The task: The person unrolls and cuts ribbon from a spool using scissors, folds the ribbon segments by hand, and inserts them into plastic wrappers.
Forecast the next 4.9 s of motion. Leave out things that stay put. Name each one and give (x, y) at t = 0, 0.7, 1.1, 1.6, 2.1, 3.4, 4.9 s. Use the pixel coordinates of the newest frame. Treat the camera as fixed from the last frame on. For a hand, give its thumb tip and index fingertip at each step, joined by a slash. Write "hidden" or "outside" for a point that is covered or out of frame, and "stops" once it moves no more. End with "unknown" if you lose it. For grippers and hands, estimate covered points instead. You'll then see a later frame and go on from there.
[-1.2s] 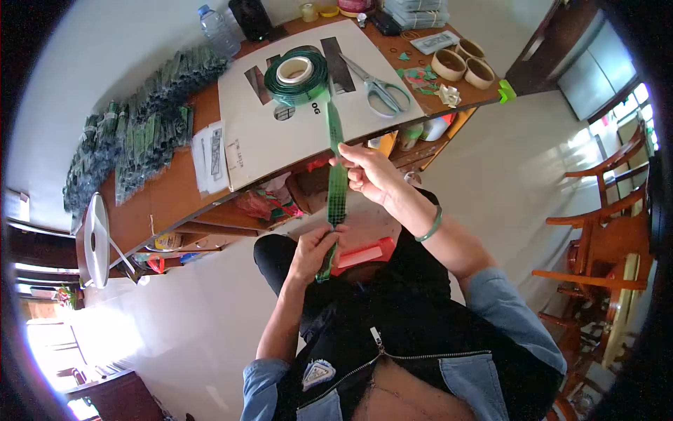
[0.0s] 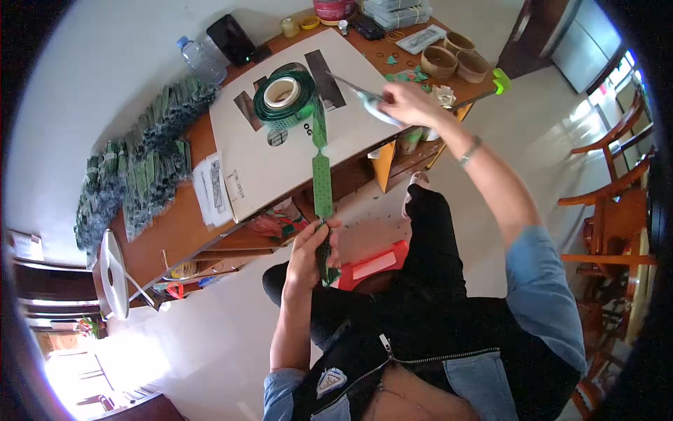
scissors with light blue handles: (368, 99) (384, 186) (377, 193) (403, 121) (375, 92) stops
green ribbon segment: (324, 226) (317, 237) (317, 240) (319, 242) (335, 250) (337, 255) (359, 215)
left hand: (324, 227)/(335, 224) (316, 244)/(329, 241) (316, 248)/(330, 244) (320, 246)/(333, 243) (335, 250)/(345, 243) (314, 247)/(324, 234) (367, 248)/(365, 237)
right hand: (378, 109)/(388, 108) (406, 200)/(410, 198) (399, 207)/(396, 201) (410, 134)/(417, 127) (345, 224)/(351, 223) (343, 258)/(339, 258) (358, 204)/(350, 216)

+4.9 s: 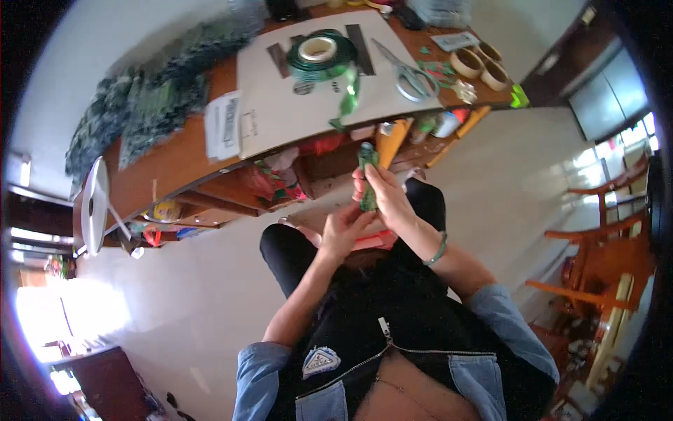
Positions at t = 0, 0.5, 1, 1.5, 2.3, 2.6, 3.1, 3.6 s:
green ribbon segment: (368, 179) (354, 173) (363, 176) (340, 183) (319, 194) (326, 185) stops
clear plastic wrapper: hidden hidden (220, 129) (242, 140) (289, 151) (301, 150) (312, 166) (315, 173)
left hand: (368, 214)/(367, 205) (225, 136)/(214, 135) (217, 129)/(210, 141) (227, 130)/(246, 134) (295, 162)/(310, 158) (312, 167)/(318, 163) (326, 183)/(335, 184) (322, 179)/(341, 182)
right hand: (371, 166)/(360, 177) (359, 164)/(349, 179) (367, 167)/(357, 182) (345, 174)/(337, 190) (316, 184)/(314, 200) (322, 181)/(320, 171) (334, 201)/(326, 217) (334, 196)/(328, 209)

